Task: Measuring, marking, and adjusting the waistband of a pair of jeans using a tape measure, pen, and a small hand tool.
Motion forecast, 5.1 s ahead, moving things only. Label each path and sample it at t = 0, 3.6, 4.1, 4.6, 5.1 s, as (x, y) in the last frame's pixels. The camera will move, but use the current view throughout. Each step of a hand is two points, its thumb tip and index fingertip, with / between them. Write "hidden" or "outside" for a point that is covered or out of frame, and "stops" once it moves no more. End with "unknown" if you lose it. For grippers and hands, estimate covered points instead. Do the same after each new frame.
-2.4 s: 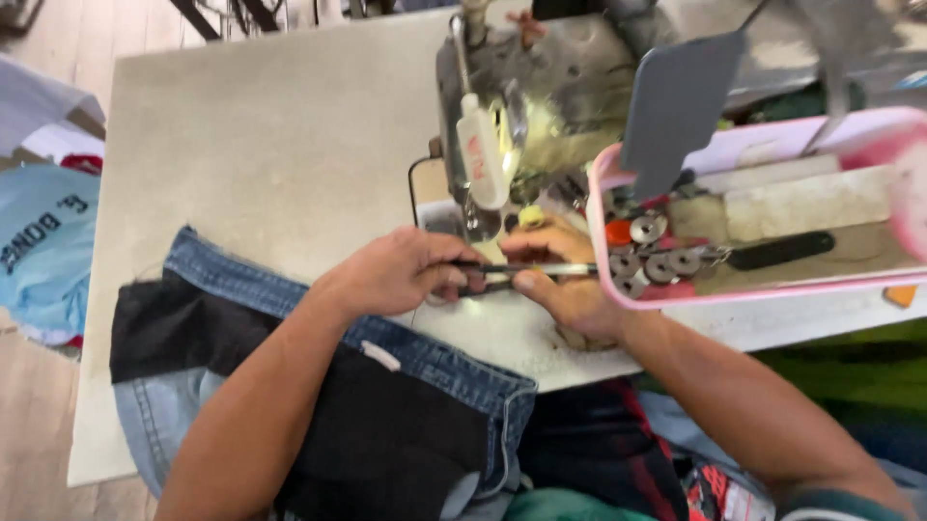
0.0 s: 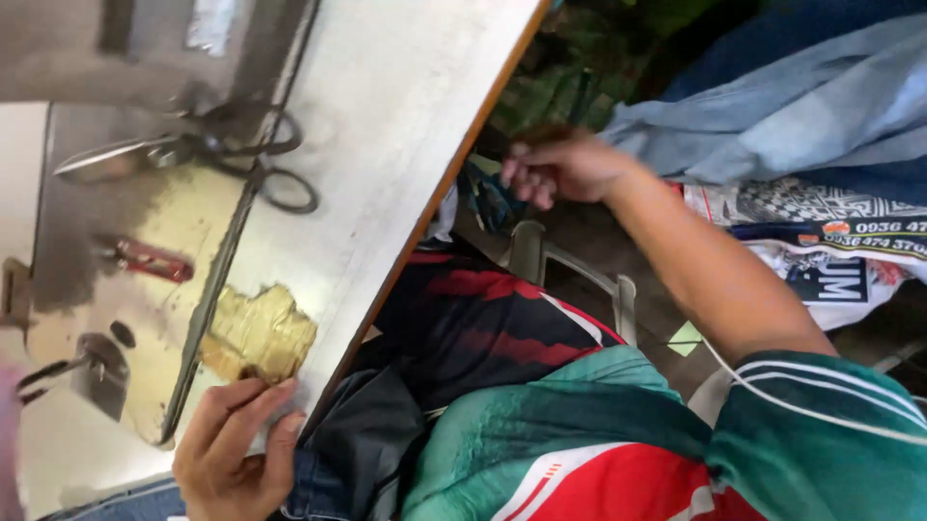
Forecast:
blue tape measure: (488, 198) hidden hidden (559, 225) outside
right hand: (514, 155)/(506, 176) (552, 183)/(549, 173) (531, 202)/(531, 193) (576, 249)/(573, 254) outside

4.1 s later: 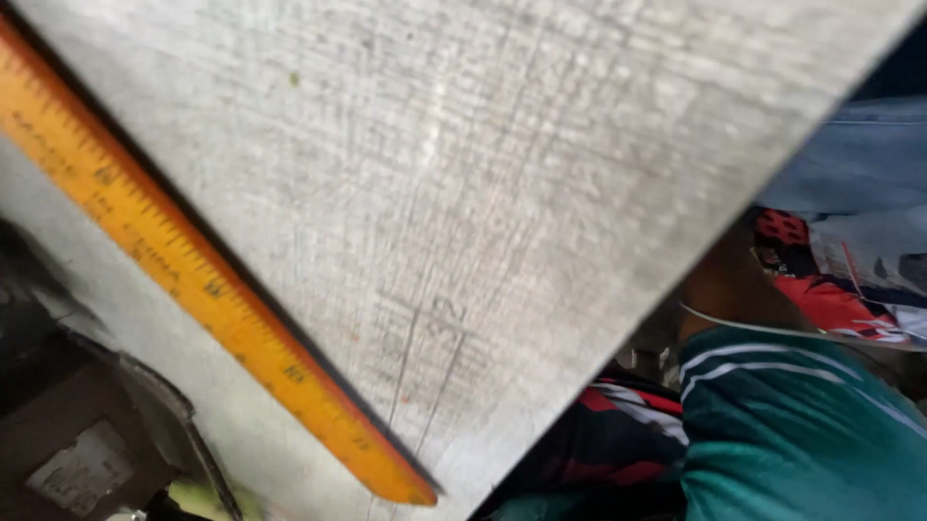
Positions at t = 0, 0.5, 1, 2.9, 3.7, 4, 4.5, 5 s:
blue tape measure: hidden (594, 284) outside outside hidden hidden hidden hidden
right hand: (579, 176)/(578, 164) (620, 317)/(617, 318) outside outside unknown

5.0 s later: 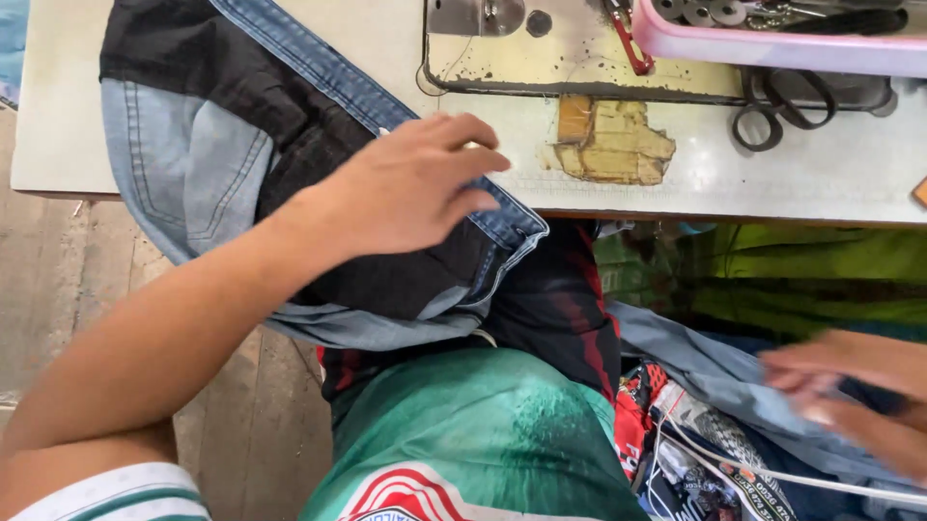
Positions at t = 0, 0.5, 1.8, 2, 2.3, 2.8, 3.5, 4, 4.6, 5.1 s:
blue jeans with black pocket lining: (304, 159) (307, 154) (355, 315) (400, 296) (419, 293) (430, 282) (312, 321) (321, 307) (278, 274) (314, 290)
left hand: (490, 205)/(503, 162) (458, 242)/(461, 213) (380, 191)/(428, 203) (401, 187)/(382, 175) (411, 202)/(379, 192) (487, 247)/(462, 166) (315, 241)/(304, 238) (345, 268)/(319, 229) (249, 197)/(225, 169) (330, 210)/(301, 186)
right hand: (768, 391)/(724, 342) (545, 273)/(516, 205) (469, 264)/(436, 209) (516, 257)/(509, 192) (523, 256)/(531, 223) (541, 211)/(523, 178) (372, 241)/(364, 186) (400, 269)/(388, 260) (339, 331)/(328, 288) (386, 204)/(380, 199)

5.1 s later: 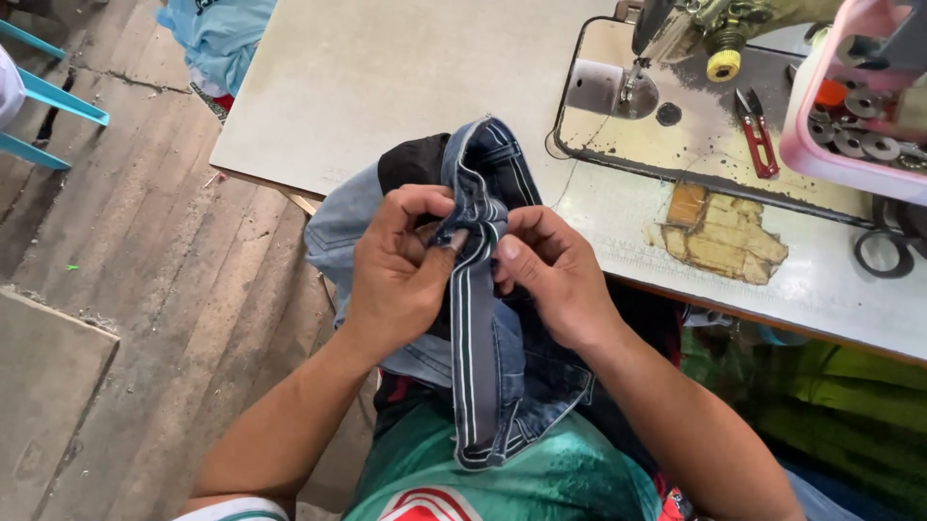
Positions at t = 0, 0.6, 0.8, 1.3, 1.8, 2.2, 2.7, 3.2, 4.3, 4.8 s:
blue jeans with black pocket lining: (463, 297) (459, 303) (464, 301) (469, 299) (478, 295) (471, 294) (482, 285) (485, 284) (462, 296) (463, 297)
left hand: (460, 233)/(445, 208) (469, 211)/(485, 207) (472, 212)/(472, 176) (476, 213)/(470, 191) (478, 213)/(511, 226) (483, 203)/(512, 216) (504, 185)/(515, 199) (505, 194)/(518, 210) (509, 233)/(509, 238) (492, 230)/(495, 253)
right hand: (504, 238)/(496, 232) (530, 244)/(523, 252) (544, 241)/(548, 224) (514, 270)/(507, 235) (524, 261)/(524, 259) (534, 260)/(535, 257) (541, 224)/(541, 215) (534, 227)/(538, 234) (534, 218)/(530, 224) (519, 222)/(519, 216)

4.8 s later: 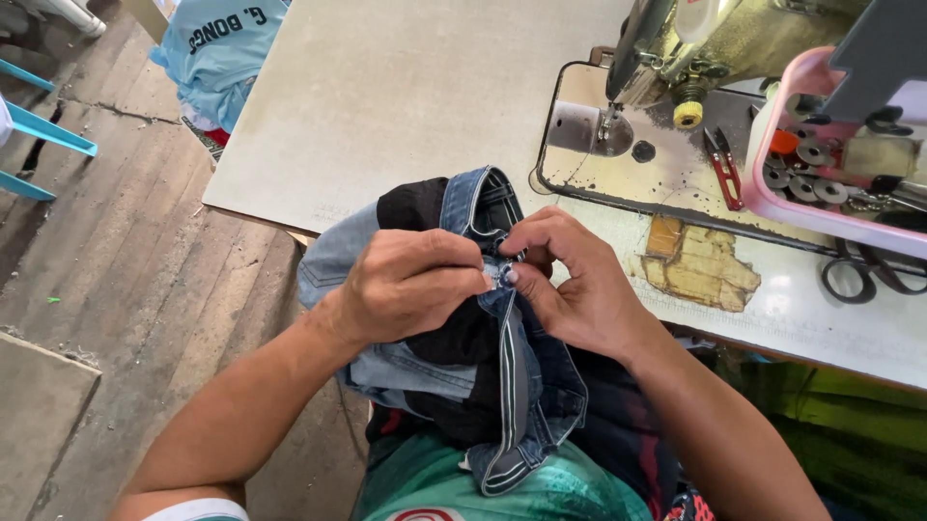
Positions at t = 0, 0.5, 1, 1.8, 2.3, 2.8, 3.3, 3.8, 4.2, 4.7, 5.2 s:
blue jeans with black pocket lining: (456, 333) (460, 331) (463, 330) (458, 321) (447, 335) (451, 332) (451, 332) (456, 333) (456, 332) (447, 334) (443, 348)
left hand: (482, 269)/(486, 290) (493, 279)/(493, 294) (494, 275)/(495, 298) (461, 301)/(448, 270) (465, 288)/(455, 271) (479, 289)/(470, 286) (478, 300)/(473, 301) (483, 297)/(480, 303) (487, 299)/(484, 300) (427, 284)/(433, 286) (431, 266)/(440, 275)
right hand: (508, 259)/(508, 253) (532, 282)/(520, 281) (521, 279)/(521, 283) (490, 283)/(489, 286) (483, 295)/(490, 301) (494, 292)/(494, 291) (490, 298)/(491, 309) (494, 295)/(496, 298) (511, 290)/(497, 304) (523, 334)/(515, 286) (490, 314)/(487, 294)

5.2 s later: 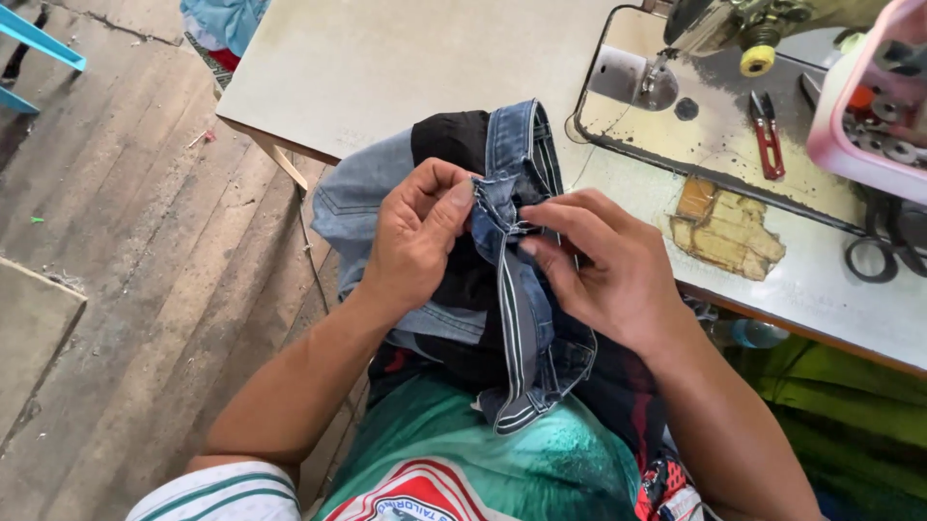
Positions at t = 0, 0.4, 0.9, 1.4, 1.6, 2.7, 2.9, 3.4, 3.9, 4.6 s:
blue jeans with black pocket lining: (471, 275) (477, 274) (491, 270) (492, 269) (485, 264) (484, 263) (485, 252) (520, 250) (502, 256) (493, 261)
left hand: (467, 189)/(474, 201) (507, 189)/(507, 186) (535, 214)/(518, 178) (532, 216)/(525, 176) (518, 185)/(514, 158) (518, 192)/(515, 200) (503, 255)/(507, 252) (514, 262)/(503, 268) (523, 233)/(513, 233) (507, 259)/(530, 242)
right hand: (523, 245)/(524, 223) (533, 227)/(532, 222) (553, 232)/(555, 225) (545, 210)/(545, 158) (536, 191)/(544, 186) (520, 266)/(535, 250) (546, 265)/(534, 267) (596, 268)/(595, 249) (825, 153)/(856, 131) (842, 163)/(858, 137)

